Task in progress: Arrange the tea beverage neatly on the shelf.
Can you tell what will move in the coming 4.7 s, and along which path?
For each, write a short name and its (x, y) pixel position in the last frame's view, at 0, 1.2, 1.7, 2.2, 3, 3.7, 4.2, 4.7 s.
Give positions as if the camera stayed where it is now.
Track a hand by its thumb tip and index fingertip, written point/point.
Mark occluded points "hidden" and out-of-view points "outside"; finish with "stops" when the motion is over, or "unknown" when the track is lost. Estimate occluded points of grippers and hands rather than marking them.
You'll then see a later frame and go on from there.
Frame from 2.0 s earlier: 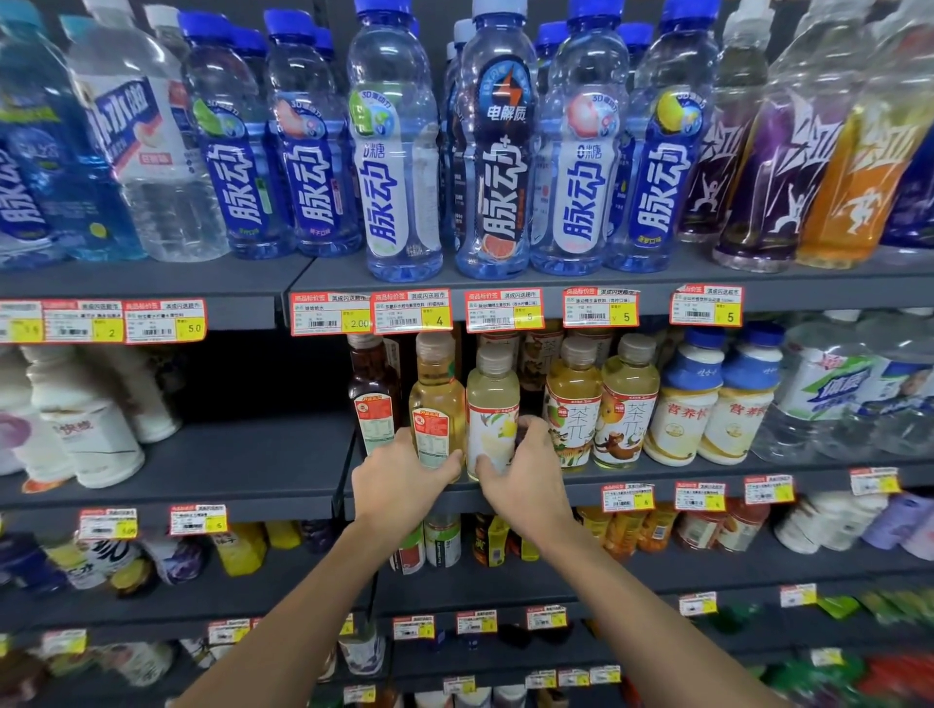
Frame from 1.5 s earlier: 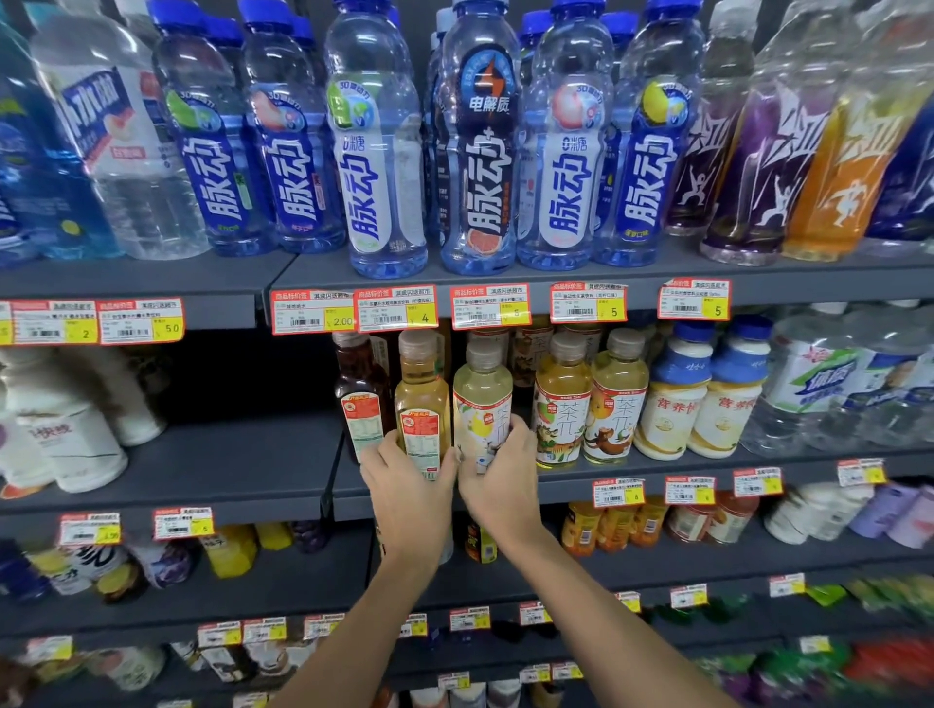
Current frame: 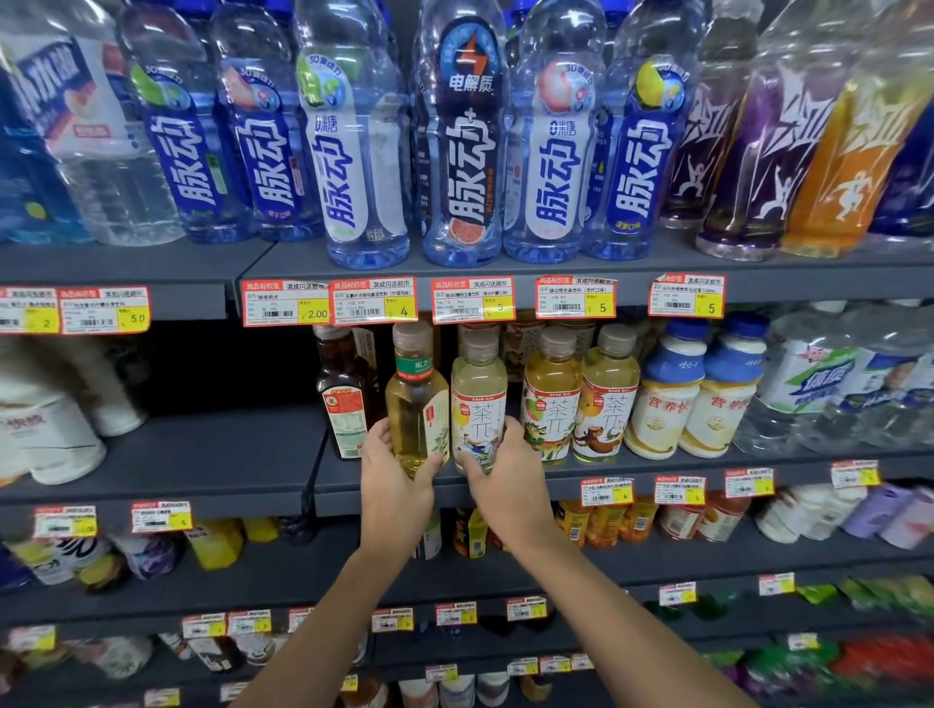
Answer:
left hand: (439, 458)/(396, 421) (427, 451)/(401, 411) (427, 451)/(401, 416) (425, 451)/(399, 417) (429, 469)/(402, 418) (346, 457)/(314, 432) (385, 429)/(329, 402) (380, 458)/(329, 401)
right hand: (463, 451)/(494, 422) (459, 447)/(494, 436) (474, 454)/(506, 435) (462, 458)/(513, 441) (468, 458)/(510, 446) (451, 476)/(492, 466) (424, 472)/(446, 489) (425, 471)/(446, 493)

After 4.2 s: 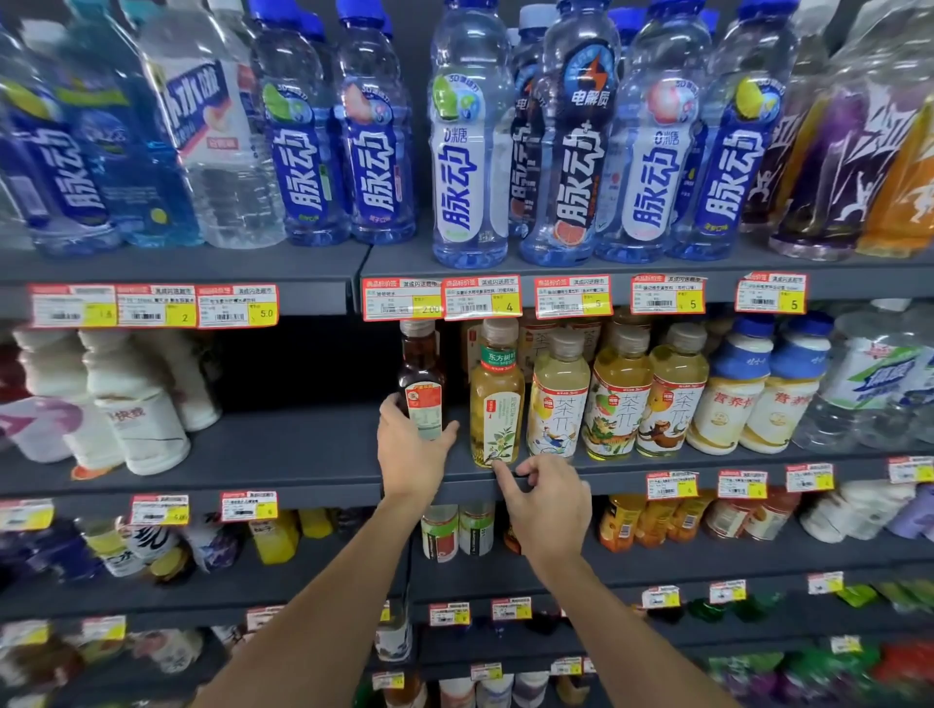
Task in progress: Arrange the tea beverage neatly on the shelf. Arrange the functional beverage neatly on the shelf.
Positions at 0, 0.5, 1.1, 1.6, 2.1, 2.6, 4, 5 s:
clear electrolyte bottle with green label: (439, 527) (439, 527) (439, 527) (439, 527) (439, 527) (439, 527) (436, 508) (436, 513)
left hand: (457, 425)/(401, 399) (455, 452)/(401, 398) (453, 447)/(404, 407) (427, 457)/(408, 411) (430, 455)/(411, 406) (429, 480)/(386, 439) (456, 541)/(429, 519) (445, 557)/(435, 526)
right hand: (499, 465)/(520, 482) (499, 464)/(520, 486) (498, 464)/(521, 486) (498, 464)/(522, 489) (498, 463)/(522, 492) (516, 485)/(529, 508) (464, 541)/(481, 513) (461, 560)/(487, 518)

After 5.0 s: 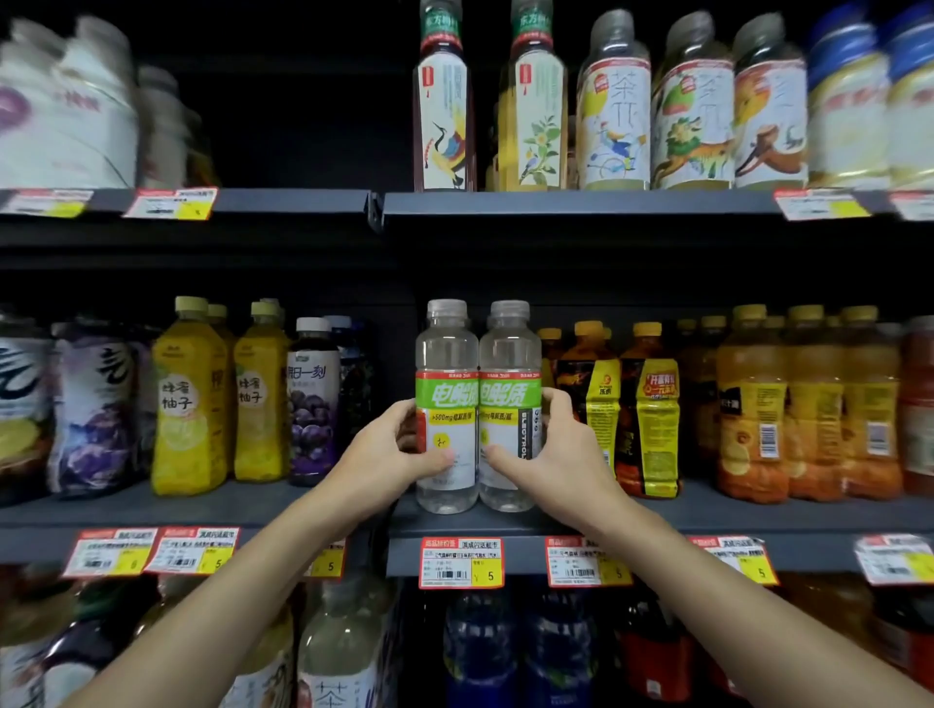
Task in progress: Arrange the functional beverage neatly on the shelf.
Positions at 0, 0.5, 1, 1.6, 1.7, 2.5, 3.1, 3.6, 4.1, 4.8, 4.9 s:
black and yellow Hi-Tiger bottle: (588, 409) (588, 409) (588, 409) (588, 409) (588, 409) (588, 409) (597, 413) (591, 413) (611, 417) stops
black and yellow Hi-Tiger bottle: (647, 410) (647, 410) (647, 410) (647, 410) (647, 410) (647, 410) (647, 413) (646, 412) (680, 418) stops
left hand: (457, 456)/(444, 412) (474, 464)/(442, 406) (473, 476)/(431, 415) (474, 481)/(434, 416) (474, 482)/(435, 417) (481, 459)/(414, 385) (644, 455)/(575, 391) (608, 453)/(551, 403) (641, 450)/(570, 416) (634, 462)/(566, 420) (636, 462)/(580, 440)
right hand: (484, 448)/(527, 394) (497, 461)/(528, 400) (504, 461)/(520, 431) (506, 461)/(511, 433) (504, 461)/(511, 433) (551, 441)/(561, 405) (638, 446)/(667, 440) (631, 449)/(664, 442) (667, 456)/(694, 443) (675, 460)/(706, 424) (679, 453)/(695, 427)

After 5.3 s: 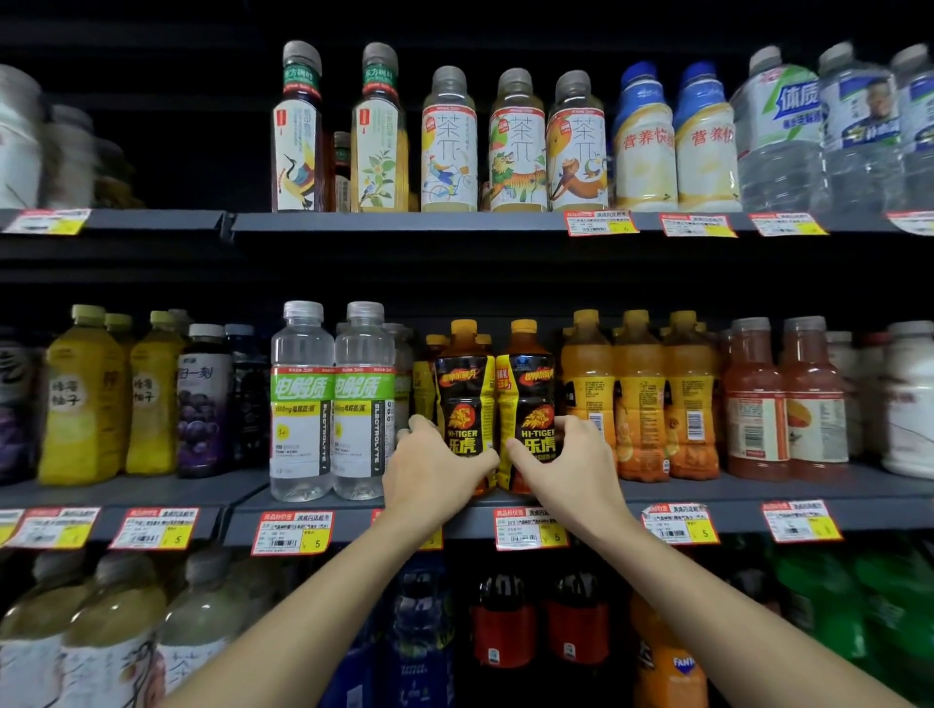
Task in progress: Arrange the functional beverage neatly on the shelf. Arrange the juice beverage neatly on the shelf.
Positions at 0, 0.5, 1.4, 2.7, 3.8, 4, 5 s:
black and yellow Hi-Tiger bottle: (464, 409) (456, 409) (444, 408) stops
black and yellow Hi-Tiger bottle: (525, 409) (516, 409) (507, 408) stops
left hand: (498, 444)/(435, 433) (486, 444)/(425, 431) (467, 443)/(412, 424) (576, 422)/(578, 383) (597, 422)/(561, 402) (598, 425)/(569, 406) (609, 431)/(587, 400)
right hand: (508, 435)/(543, 421) (502, 441)/(540, 415) (505, 450)/(526, 424) (588, 422)/(609, 392) (621, 416)/(664, 410) (626, 423)/(663, 416) (632, 424)/(675, 419)

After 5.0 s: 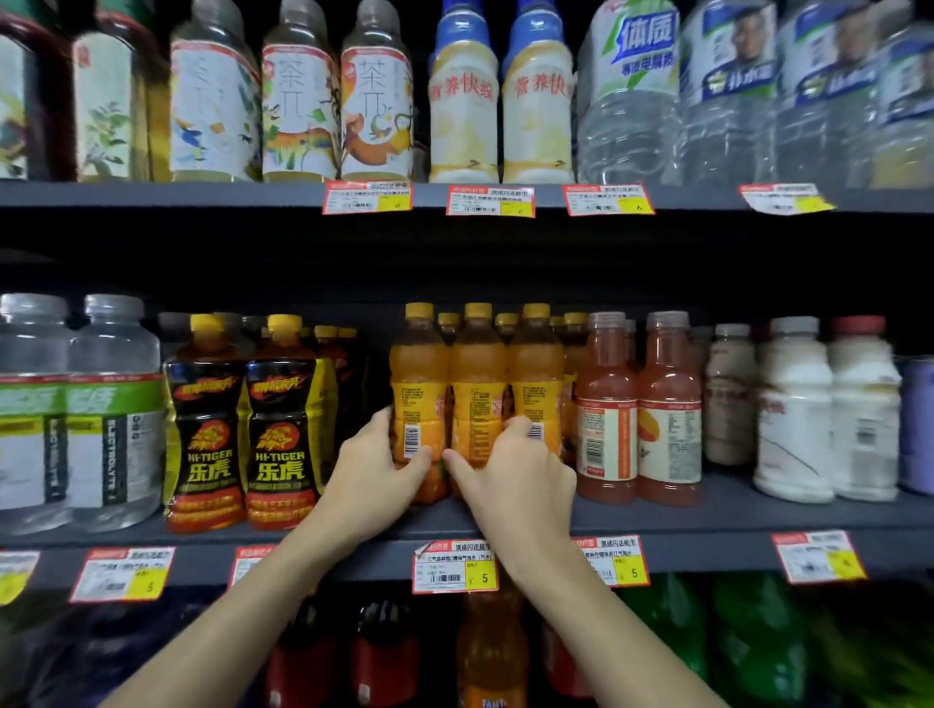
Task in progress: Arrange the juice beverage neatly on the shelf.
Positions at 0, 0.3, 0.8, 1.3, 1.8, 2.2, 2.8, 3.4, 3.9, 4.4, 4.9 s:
orange juice bottle with yellow cap: (480, 403) (481, 403) (483, 401) (493, 407) (494, 406) (492, 407) (508, 409) stops
left hand: (429, 444)/(414, 406) (435, 442)/(419, 408) (441, 439)/(409, 406) (447, 448)/(420, 406) (436, 456)/(402, 412) (424, 461)/(408, 418) (429, 461)/(413, 417) (483, 461)/(471, 409) (526, 444)/(502, 394) (432, 416)/(379, 377) (436, 420)/(368, 377)
right hand: (447, 438)/(503, 431) (454, 435)/(503, 436) (457, 436)/(507, 437) (459, 466)/(513, 429) (475, 468)/(518, 429) (484, 469)/(513, 427) (506, 473)/(525, 479) (609, 438)/(644, 420) (565, 444)/(707, 368) (585, 445)/(717, 366) (543, 435)/(566, 438)

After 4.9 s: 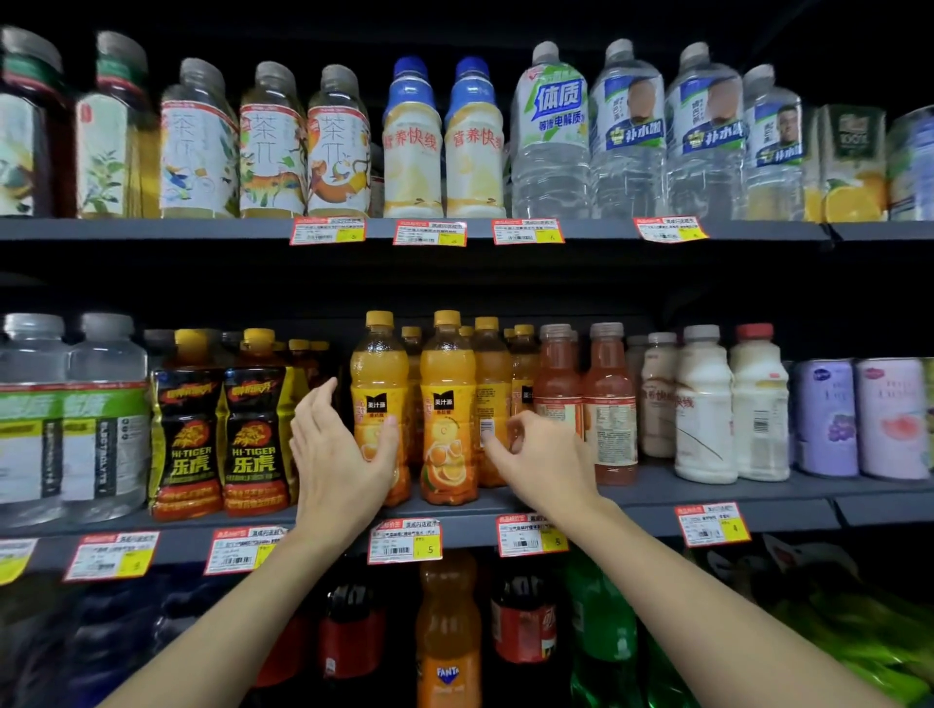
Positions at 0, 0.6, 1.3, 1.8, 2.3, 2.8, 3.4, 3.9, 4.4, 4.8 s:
orange juice bottle with yellow cap: (490, 403) (504, 404) (521, 406) (526, 406) stops
left hand: (391, 417)/(333, 381) (396, 420)/(349, 386) (443, 453)/(370, 383) (444, 453)/(366, 382) (444, 457)/(367, 382) (446, 456)/(371, 382) (472, 444)/(430, 467) (485, 440)/(429, 417) (538, 451)/(524, 422) (613, 464)/(609, 438)
right hand: (485, 429)/(508, 432) (489, 435)/(519, 445) (505, 451)/(529, 449) (514, 447)/(529, 422) (515, 456)/(544, 412) (517, 453)/(543, 412) (522, 456)/(547, 406) (522, 455)/(549, 404) (599, 422)/(618, 410) (594, 438)/(622, 422)

